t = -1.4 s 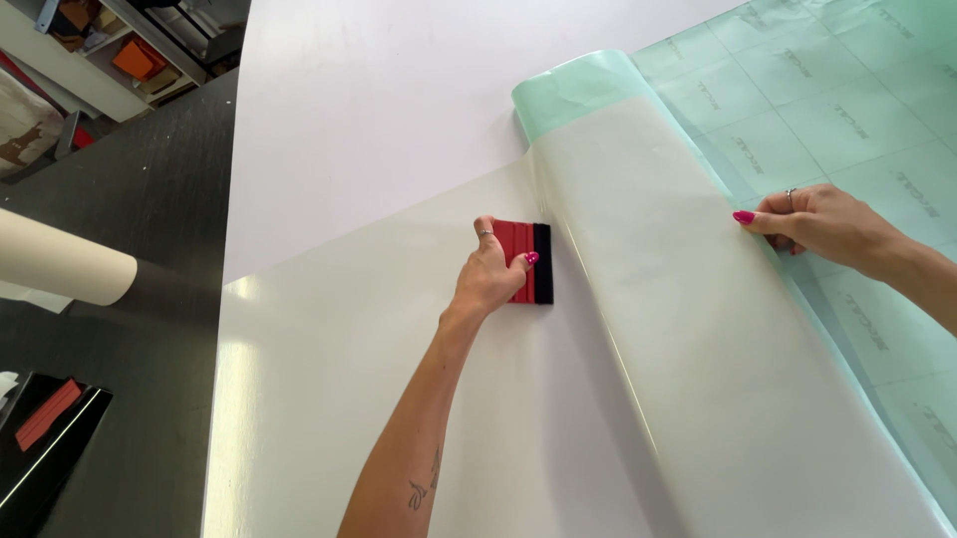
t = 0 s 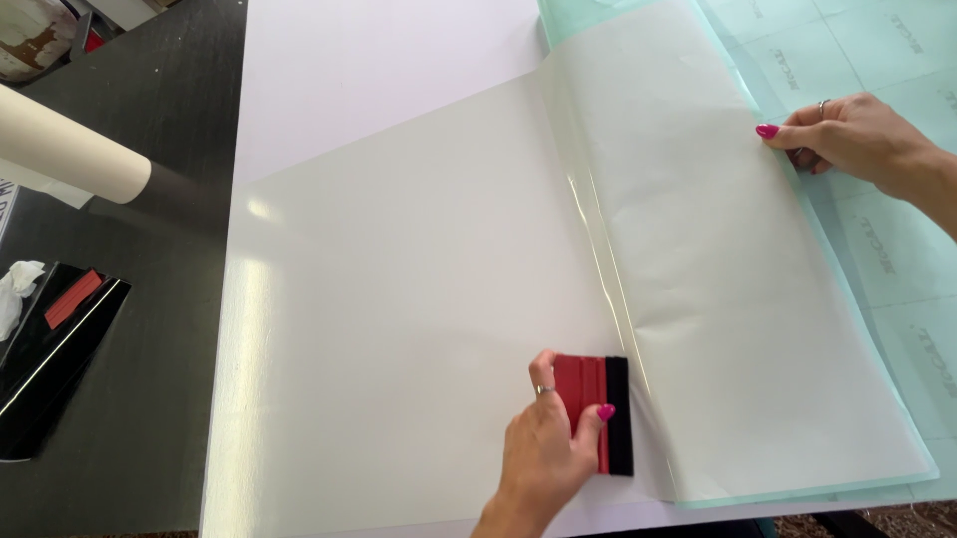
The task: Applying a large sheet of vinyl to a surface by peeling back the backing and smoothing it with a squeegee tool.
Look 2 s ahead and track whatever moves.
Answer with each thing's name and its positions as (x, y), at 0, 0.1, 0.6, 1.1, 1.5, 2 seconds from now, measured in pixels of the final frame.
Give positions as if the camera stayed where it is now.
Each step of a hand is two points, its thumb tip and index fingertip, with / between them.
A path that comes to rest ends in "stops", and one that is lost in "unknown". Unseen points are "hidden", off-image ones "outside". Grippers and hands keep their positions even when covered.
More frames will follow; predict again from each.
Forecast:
red squeegee with black felt edge: (592, 414) (599, 429) (616, 457) (602, 405) (564, 304) (511, 205)
translucent vinyl sheet with green backing: (695, 247) (697, 248) (695, 253) (688, 241) (684, 238) (674, 208)
left hand: (597, 406)/(558, 363) (605, 419)/(559, 376) (621, 444)/(566, 403) (599, 394)/(551, 365) (559, 285)/(503, 264) (521, 189)/(478, 176)
right hand: (759, 136)/(775, 159) (759, 135)/(775, 155) (749, 133)/(759, 148) (751, 134)/(756, 158) (758, 138)/(763, 163) (758, 140)/(764, 174)

